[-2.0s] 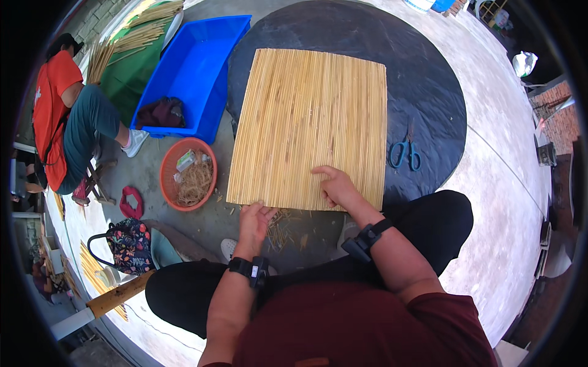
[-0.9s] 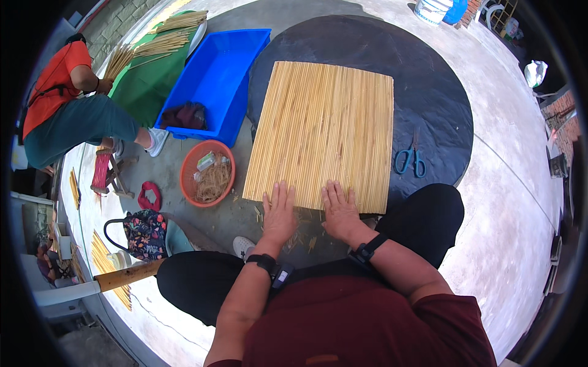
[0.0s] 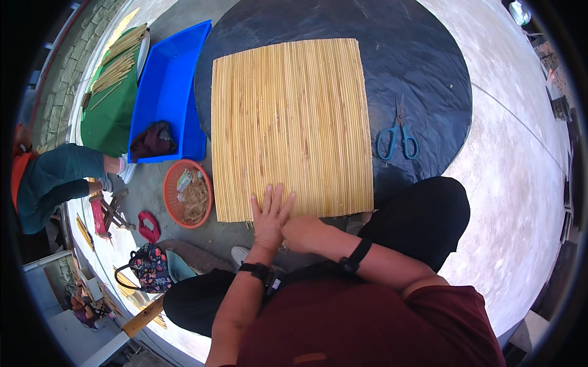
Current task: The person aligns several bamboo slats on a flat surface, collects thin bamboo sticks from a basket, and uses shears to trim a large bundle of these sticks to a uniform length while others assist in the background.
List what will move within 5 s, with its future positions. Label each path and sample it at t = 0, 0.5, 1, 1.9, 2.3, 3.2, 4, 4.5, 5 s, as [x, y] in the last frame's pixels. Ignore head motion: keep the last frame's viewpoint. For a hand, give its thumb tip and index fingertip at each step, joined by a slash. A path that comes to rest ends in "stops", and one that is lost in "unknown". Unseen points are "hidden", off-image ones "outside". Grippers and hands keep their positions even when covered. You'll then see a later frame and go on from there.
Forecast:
bamboo slat mat: [290, 128] [292, 129] [284, 131] [286, 129] [281, 131] [276, 139] [264, 107] [264, 109] [265, 115]
left hand: [286, 216]/[293, 195] [283, 215]/[294, 198] [266, 219]/[270, 196] [297, 223]/[291, 194] [288, 216]/[291, 192] [214, 199]/[218, 193] [231, 183]/[218, 170] [187, 171]/[183, 160] [210, 190]/[223, 191]
right hand: [289, 243]/[293, 236] [294, 252]/[296, 245] [308, 219]/[307, 214] [314, 205]/[298, 186] [311, 228]/[302, 207] [351, 134]/[365, 109] [367, 126]/[375, 110] [348, 165]/[359, 145] [375, 119]/[375, 108]

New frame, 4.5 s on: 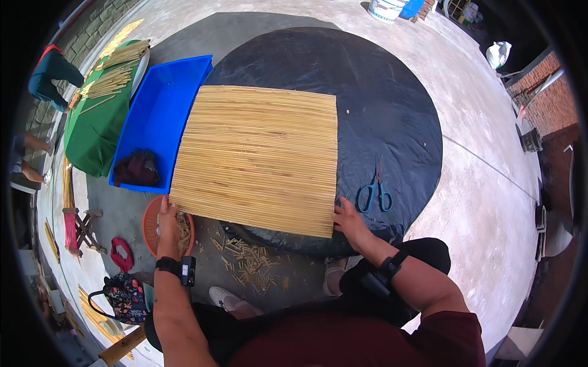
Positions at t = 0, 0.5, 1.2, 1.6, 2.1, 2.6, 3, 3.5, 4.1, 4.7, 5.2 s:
left hand: [174, 206]/[170, 193] [198, 229]/[209, 231] [205, 250]/[223, 248] [221, 248]/[224, 247] [225, 247]/[225, 244] [223, 242]/[201, 235] [293, 228]/[276, 202] [293, 208]/[280, 186] [298, 207]/[283, 186] [295, 210]/[283, 187] [212, 244]/[213, 237]
right hand: [333, 217]/[342, 199] [359, 177]/[359, 166] [333, 194]/[331, 189] [328, 230]/[330, 227] [311, 238]/[300, 211] [316, 219]/[303, 202] [316, 221]/[302, 204] [333, 219]/[323, 197] [335, 208]/[326, 188] [319, 221]/[306, 200] [314, 217]/[309, 203]

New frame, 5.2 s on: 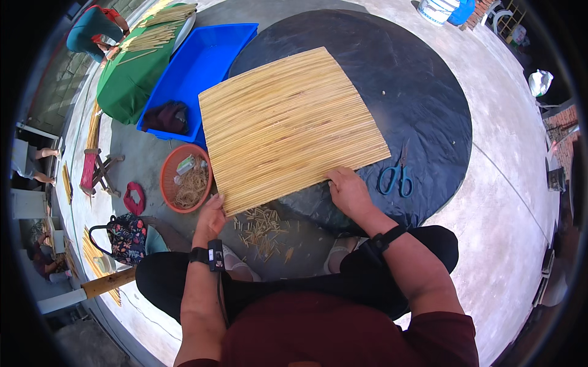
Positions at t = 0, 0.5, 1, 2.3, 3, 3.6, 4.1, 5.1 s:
bamboo slat mat: [288, 128] [298, 138] [302, 141] [300, 135] [295, 130] [306, 131] [301, 140] [301, 140]
left hand: [224, 197]/[227, 191] [271, 216]/[269, 204] [279, 217]/[276, 207] [261, 210]/[257, 205] [242, 200]/[234, 188] [247, 204]/[230, 191] [105, 284]/[105, 265] [173, 280]/[170, 279]
right hand: [331, 187]/[329, 172] [338, 180]/[329, 182] [335, 184]/[332, 186] [323, 211]/[308, 185] [396, 184]/[395, 180] [341, 166]/[337, 144] [301, 191]/[294, 176] [197, 269]/[184, 256]

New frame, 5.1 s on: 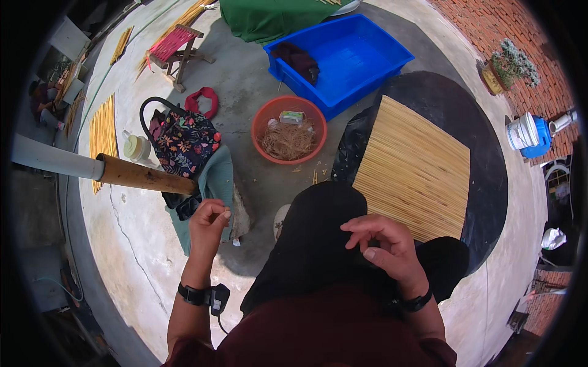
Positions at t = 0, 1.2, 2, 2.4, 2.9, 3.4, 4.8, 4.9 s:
orange plastic basket: [288, 130] [288, 130] [288, 130] [289, 133] [286, 146] stops
tangled bundle of tan twine: [288, 142] [288, 142] [288, 142] [288, 142] [288, 142] [284, 160] [295, 162] [295, 162]
left hand: [227, 219]/[224, 215] [386, 234]/[404, 211] [270, 164]/[262, 163] [274, 163]/[266, 157] [267, 180]/[255, 169] [280, 185]/[285, 172] [244, 165]/[262, 135] [290, 189]/[305, 150]
right hand: [381, 241]/[372, 222] [428, 232]/[408, 222] [402, 220]/[394, 217] [389, 219]/[384, 215] [375, 217]/[369, 212] [370, 216]/[365, 212] [361, 260]/[356, 253] [345, 265]/[340, 258]

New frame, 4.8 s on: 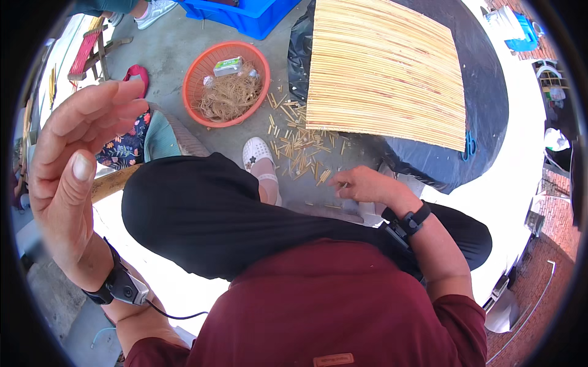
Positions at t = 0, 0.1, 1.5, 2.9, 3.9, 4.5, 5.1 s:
bamboo slat mat: [389, 73] [389, 73] [389, 73] [408, 61] [371, 79] [370, 73] [370, 73]
tangled bundle of tan twine: [229, 96] [229, 96] [229, 96] [229, 96] [229, 96] [229, 96] [221, 77]
left hand: [91, 149]/[111, 94] [102, 159]/[141, 77] [218, 104]/[230, 69] [164, 133]/[170, 91] [263, 117]/[261, 91] [211, 123]/[210, 105] [215, 109]/[215, 102]
right hand: [353, 185]/[344, 177] [337, 194]/[329, 187] [327, 172]/[325, 175] [388, 121]/[374, 128] [376, 163]/[374, 157] [363, 170]/[360, 156] [358, 160]/[352, 153]

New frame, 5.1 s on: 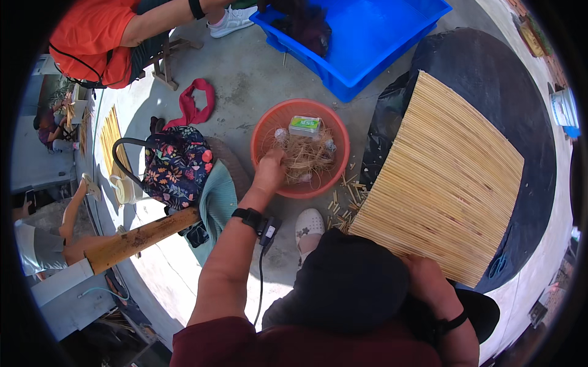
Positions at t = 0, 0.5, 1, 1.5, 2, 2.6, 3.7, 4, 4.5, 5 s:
tangled bundle of tan twine: [303, 158] [290, 152] stops
small ball of pale pink string: hidden [306, 177] [303, 175] [300, 174] [300, 178] [286, 184] [293, 199] [281, 177] [291, 175] [306, 188]
left hand: [283, 166]/[285, 158] [266, 146]/[266, 136] [297, 188]/[307, 185] [294, 179]/[298, 172] [300, 180]/[297, 172] [285, 194]/[284, 172] [294, 202]/[298, 186] [282, 182]/[283, 164] [294, 178]/[295, 163] [302, 192]/[309, 178]
right hand: [404, 274]/[402, 265] [403, 275]/[401, 264] [401, 275]/[402, 264] [402, 277]/[404, 266] [403, 277]/[403, 265] [393, 245]/[393, 233] [288, 194]/[293, 190] [300, 182]/[300, 186] [320, 201]/[319, 201] [323, 167]/[325, 169]

